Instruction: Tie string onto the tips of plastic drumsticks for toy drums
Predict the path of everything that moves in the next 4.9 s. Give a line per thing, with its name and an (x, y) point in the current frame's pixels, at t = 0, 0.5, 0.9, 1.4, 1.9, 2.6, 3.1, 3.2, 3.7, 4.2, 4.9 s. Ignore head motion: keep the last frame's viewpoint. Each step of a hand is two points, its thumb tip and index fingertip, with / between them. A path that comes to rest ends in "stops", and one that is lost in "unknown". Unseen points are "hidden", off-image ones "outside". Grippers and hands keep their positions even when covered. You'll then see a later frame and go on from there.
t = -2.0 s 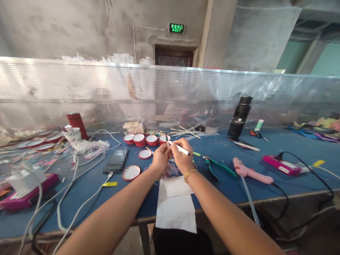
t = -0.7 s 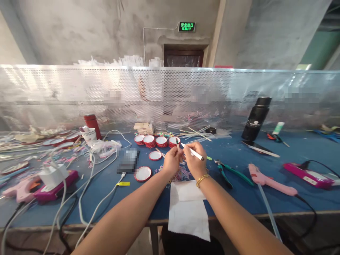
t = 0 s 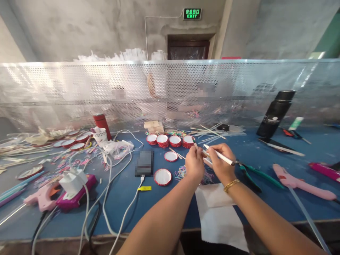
left hand: (201, 148)/(202, 154) (199, 147)/(200, 154) (200, 144)/(202, 150) (199, 147)/(199, 153) (202, 147)/(201, 154) (208, 147)/(202, 156) stops

